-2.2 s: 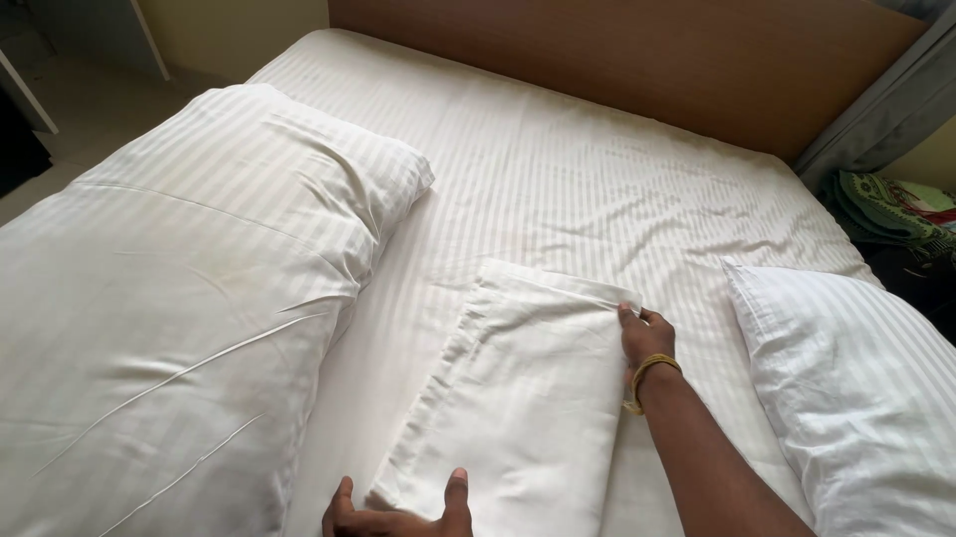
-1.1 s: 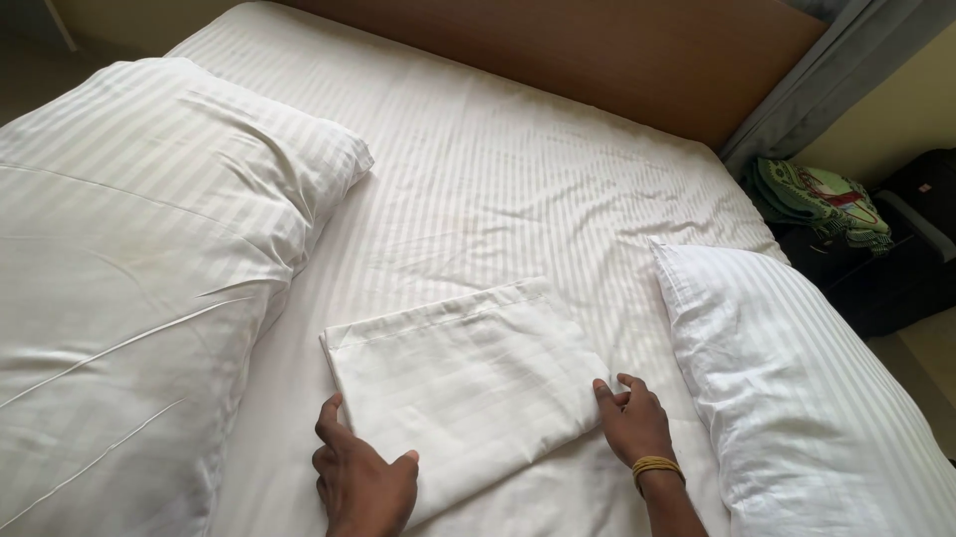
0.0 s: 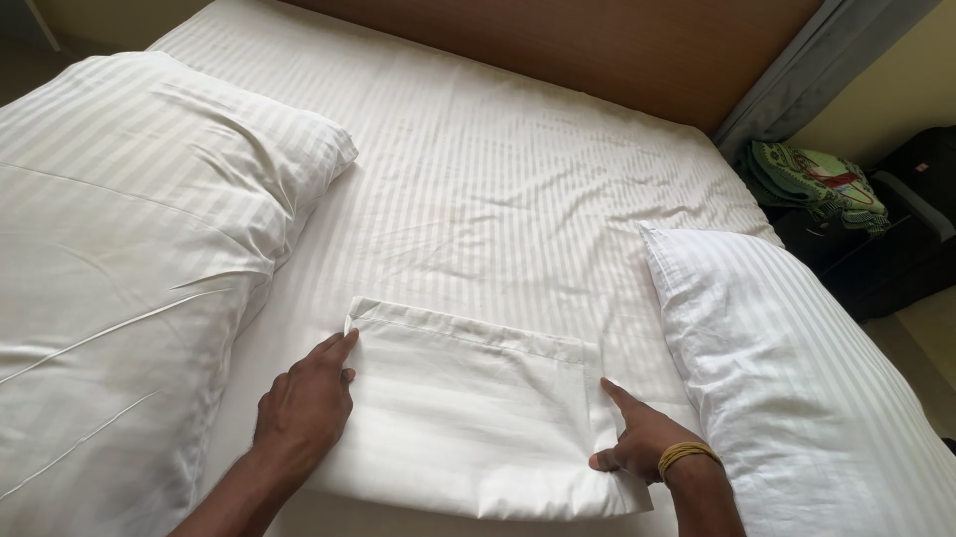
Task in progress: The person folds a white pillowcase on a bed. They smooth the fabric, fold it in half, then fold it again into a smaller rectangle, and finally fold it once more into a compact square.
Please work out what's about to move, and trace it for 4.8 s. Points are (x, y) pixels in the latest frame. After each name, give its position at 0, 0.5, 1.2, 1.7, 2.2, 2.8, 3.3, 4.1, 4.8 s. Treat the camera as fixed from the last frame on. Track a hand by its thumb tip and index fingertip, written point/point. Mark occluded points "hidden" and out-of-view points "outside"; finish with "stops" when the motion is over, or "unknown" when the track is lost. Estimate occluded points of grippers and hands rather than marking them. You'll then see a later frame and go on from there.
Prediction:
left hand: (339, 380)/(348, 339) (468, 413)/(457, 346) (468, 400)/(443, 339) (445, 396)/(407, 317) (458, 391)/(450, 338) (455, 399)/(431, 328) (455, 397)/(433, 323) (452, 397)/(428, 326) (465, 422)/(452, 355)
right hand: (591, 466)/(608, 383) (477, 403)/(494, 352) (472, 396)/(491, 344) (515, 383)/(550, 340) (460, 406)/(475, 355) (525, 393)/(553, 355) (443, 413)/(473, 352) (457, 443)/(484, 379) (476, 420)/(501, 367)

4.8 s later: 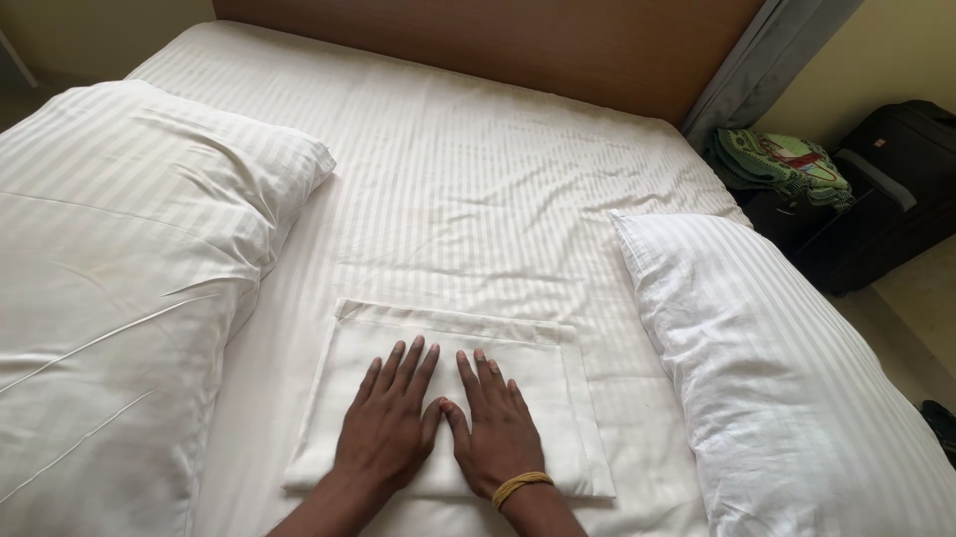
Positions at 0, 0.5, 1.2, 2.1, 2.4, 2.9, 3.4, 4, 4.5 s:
white folded pillowcase: (453, 400) (453, 400) (453, 400) (444, 402) (440, 396) (440, 398) (446, 396) (423, 377) (398, 388)
left hand: (442, 401)/(426, 341) (386, 414)/(336, 353) (390, 427)/(333, 362) (485, 455)/(439, 382) (482, 458)/(438, 381) (497, 371)/(468, 321) (445, 476)/(463, 334) (421, 321)/(402, 338) (373, 341)/(357, 302)
right hand: (451, 397)/(474, 349) (535, 401)/(573, 367) (523, 427)/(552, 378) (542, 418)/(582, 401) (536, 446)/(570, 388) (547, 443)/(567, 382) (536, 434)/(556, 383) (400, 422)/(426, 353) (406, 498)/(470, 406)

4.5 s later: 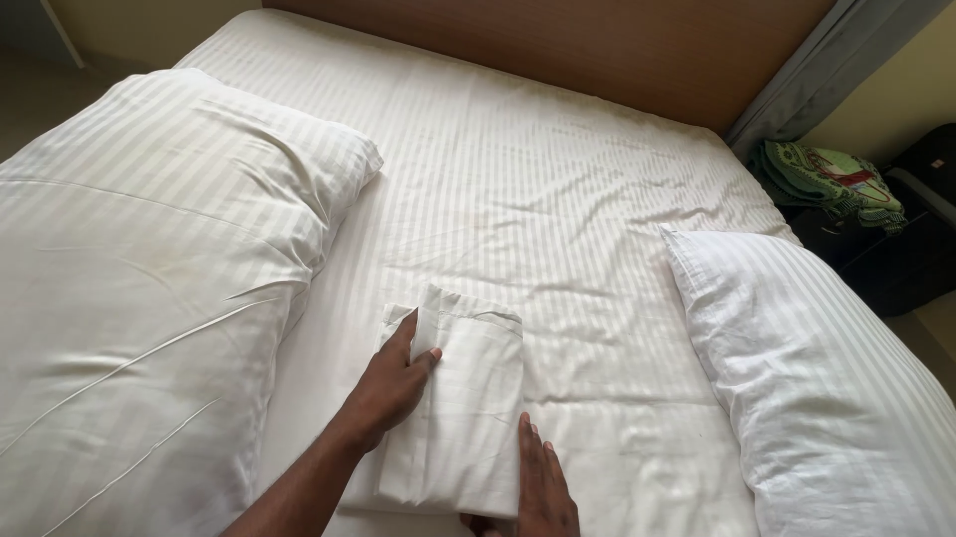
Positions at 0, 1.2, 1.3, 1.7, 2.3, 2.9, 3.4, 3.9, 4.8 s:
white folded pillowcase: (459, 403) (448, 415) stops
left hand: (437, 354)/(419, 312) (396, 380)/(409, 340) (442, 402)/(459, 358) (498, 436)/(482, 374) (464, 440)/(455, 378) (478, 448)/(452, 377) (474, 450)/(445, 371) (504, 465)/(448, 384) (549, 508)/(463, 401)
right hand: (460, 516)/(527, 425) (480, 509)/(479, 456) (476, 503)/(477, 454) (480, 508)/(488, 461) (419, 451)/(451, 400) (405, 359)/(469, 328) (371, 462)/(355, 399) (400, 407)/(381, 357) (433, 370)/(422, 330)

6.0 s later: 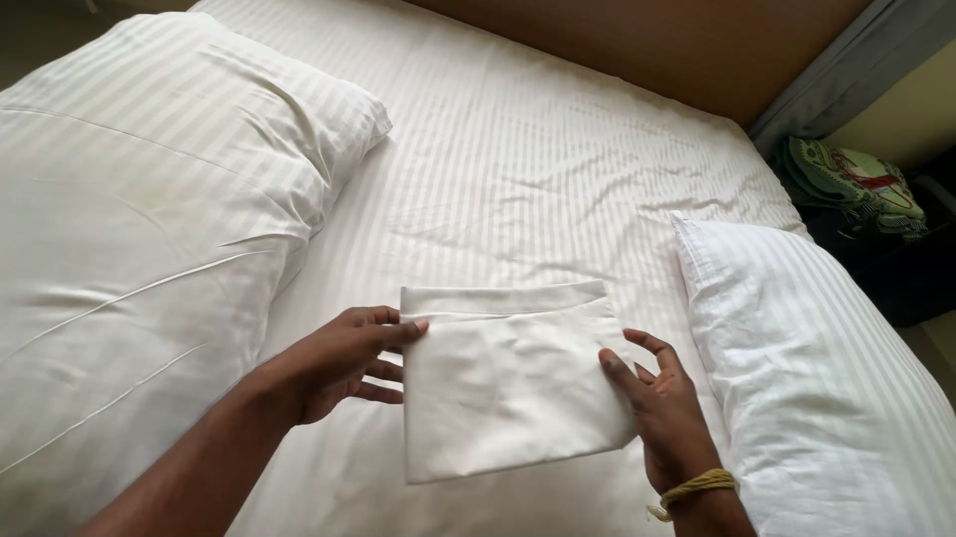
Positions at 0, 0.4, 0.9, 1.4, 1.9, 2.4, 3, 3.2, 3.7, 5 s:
white folded pillowcase: (514, 379) (512, 347) (489, 394) (495, 399) (495, 399) (495, 399) (481, 396) (479, 403) (531, 316) (496, 371)
left hand: (430, 323)/(423, 335) (440, 318)/(420, 259) (425, 371)/(418, 318) (469, 393)/(461, 328) (492, 391)/(452, 310) (493, 385)/(470, 313) (418, 334)/(389, 331) (410, 330)/(392, 348) (432, 229)/(433, 262) (490, 377)/(444, 301)
right hand: (605, 356)/(626, 338) (579, 370)/(602, 316) (535, 411)/(580, 355) (469, 396)/(508, 348) (518, 391)/(580, 352) (509, 387)/(554, 340) (554, 395)/(581, 399) (553, 393)/(562, 407) (658, 313)/(616, 335) (537, 370)/(566, 338)

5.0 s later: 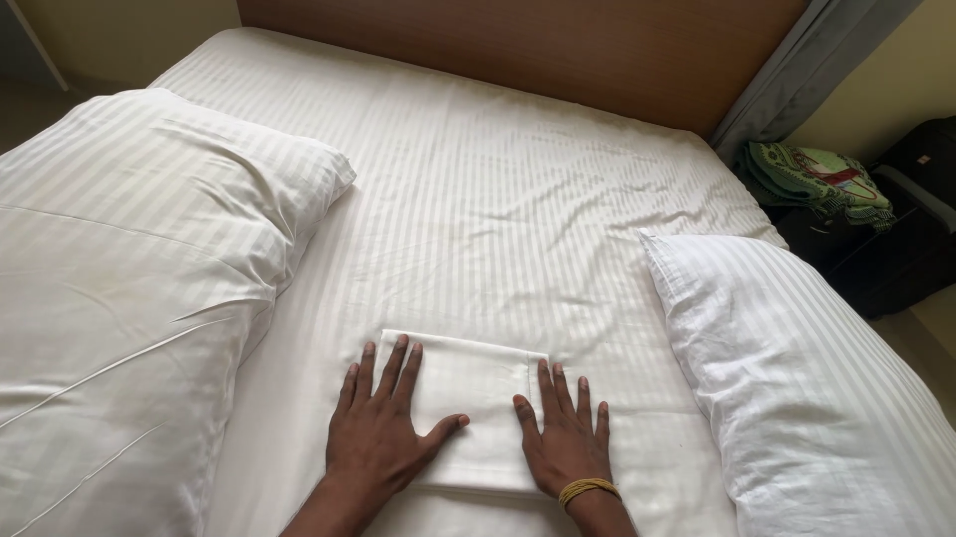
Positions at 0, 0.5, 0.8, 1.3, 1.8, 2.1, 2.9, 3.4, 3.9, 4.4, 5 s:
white folded pillowcase: (459, 415) (459, 415) (459, 415) (459, 415) (459, 415) (459, 415) (459, 415) (459, 415) (456, 415) (465, 371) (464, 413)
left hand: (466, 418)/(414, 343) (480, 394)/(444, 334) (473, 399)/(421, 334) (460, 385)/(443, 337) (451, 399)/(409, 335) (447, 392)/(401, 334) (442, 385)/(394, 331) (452, 389)/(424, 334) (387, 362)/(373, 373) (378, 285)/(386, 329) (402, 429)/(378, 350)
right hand: (516, 402)/(544, 364) (520, 392)/(537, 354) (512, 393)/(541, 359) (469, 399)/(487, 350) (478, 408)/(518, 361) (510, 391)/(551, 344) (535, 396)/(565, 362) (519, 393)/(536, 355) (541, 389)/(542, 403) (596, 323)/(563, 360) (542, 450)/(551, 377)

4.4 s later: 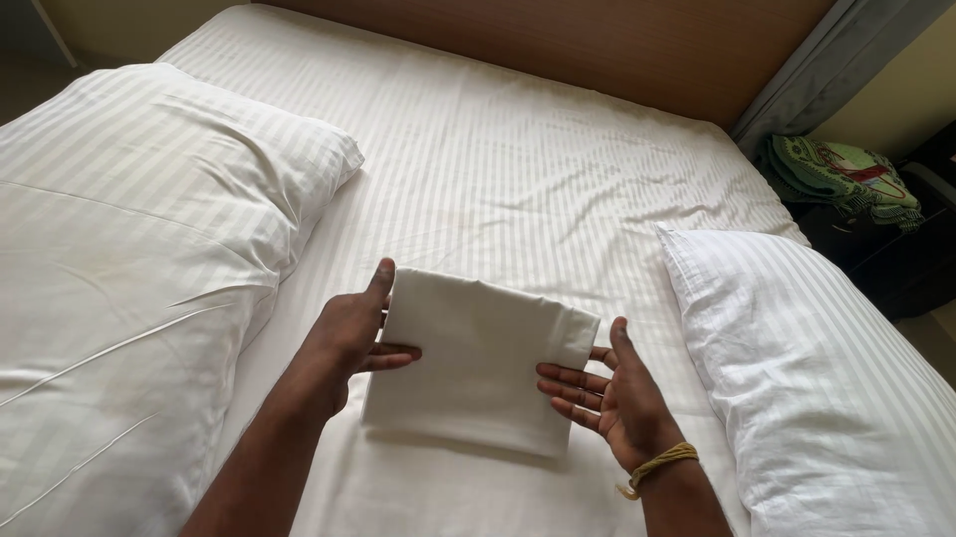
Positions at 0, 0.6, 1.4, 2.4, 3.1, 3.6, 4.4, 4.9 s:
white folded pillowcase: (478, 362) (474, 406) (458, 408) (465, 401) (463, 399) (477, 405) (472, 406) (446, 392)
left hand: (387, 270)/(394, 316) (409, 420)/(385, 338) (472, 403)/(463, 349) (480, 324)/(474, 298) (440, 323)/(462, 299) (483, 429)/(477, 334) (440, 492)/(484, 344) (406, 372)/(399, 374)
right hand: (616, 316)/(577, 354) (553, 446)/(563, 371) (477, 400)/(486, 352) (537, 376)/(545, 378) (503, 401)/(551, 319) (535, 460)/(550, 359) (488, 479)/(506, 343) (406, 475)/(418, 352)

